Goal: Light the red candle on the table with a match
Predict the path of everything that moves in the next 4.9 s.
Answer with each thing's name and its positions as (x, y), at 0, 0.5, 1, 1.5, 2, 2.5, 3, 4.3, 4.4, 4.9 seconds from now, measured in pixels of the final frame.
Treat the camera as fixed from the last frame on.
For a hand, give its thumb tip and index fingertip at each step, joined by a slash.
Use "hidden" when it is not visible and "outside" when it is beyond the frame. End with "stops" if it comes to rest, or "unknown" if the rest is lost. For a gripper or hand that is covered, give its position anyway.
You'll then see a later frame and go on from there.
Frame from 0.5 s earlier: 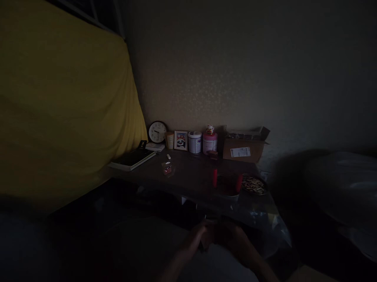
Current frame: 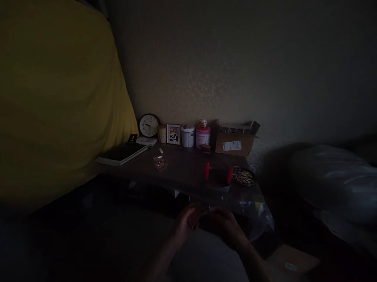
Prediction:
left hand: (193, 207)/(199, 203) (193, 208)/(199, 202) (193, 209)/(195, 211) (195, 209)/(197, 210) (194, 207)/(198, 209) (200, 212)/(204, 209) stops
right hand: (210, 213)/(207, 213) (205, 217)/(204, 217) (205, 217)/(204, 213) (195, 226)/(193, 226) (202, 220)/(199, 219) (209, 212)/(208, 214) (216, 207)/(213, 207) stops

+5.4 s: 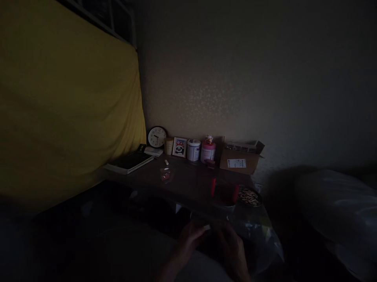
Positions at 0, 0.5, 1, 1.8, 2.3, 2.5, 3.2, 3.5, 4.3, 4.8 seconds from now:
wooden matchstick: hidden hidden hidden hidden (230, 211) (230, 209) (224, 198) (222, 193) (219, 185) (219, 181)
left hand: (205, 228)/(208, 222) (202, 223)/(205, 219) (204, 221)/(203, 221) (199, 222)/(201, 222) stops

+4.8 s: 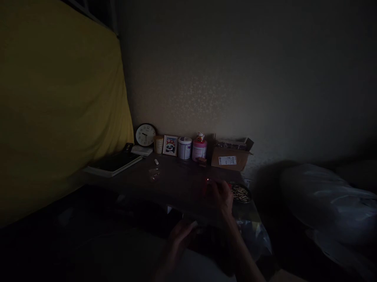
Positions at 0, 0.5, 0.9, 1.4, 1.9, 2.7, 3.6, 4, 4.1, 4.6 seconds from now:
wooden matchstick: (211, 181) (210, 179) (209, 179) (209, 178) (209, 178) (224, 206) hidden hidden hidden hidden
left hand: (193, 223)/(196, 223) (193, 224)/(195, 222) (193, 223)/(196, 222) (193, 224)/(196, 222) (193, 223)/(195, 224) (190, 222)/(192, 224) (191, 224)/(194, 227) (192, 221)/(193, 226) (192, 221)/(193, 226) (196, 227)/(194, 232)
right hand: (213, 183)/(212, 182) (211, 180)/(211, 180) (210, 179)/(209, 180) (210, 179)/(210, 179) (211, 179)/(211, 179) (234, 204)/(234, 208) (260, 205)/(260, 204) (251, 197)/(249, 196) (251, 197)/(249, 194) (220, 225)/(218, 230)

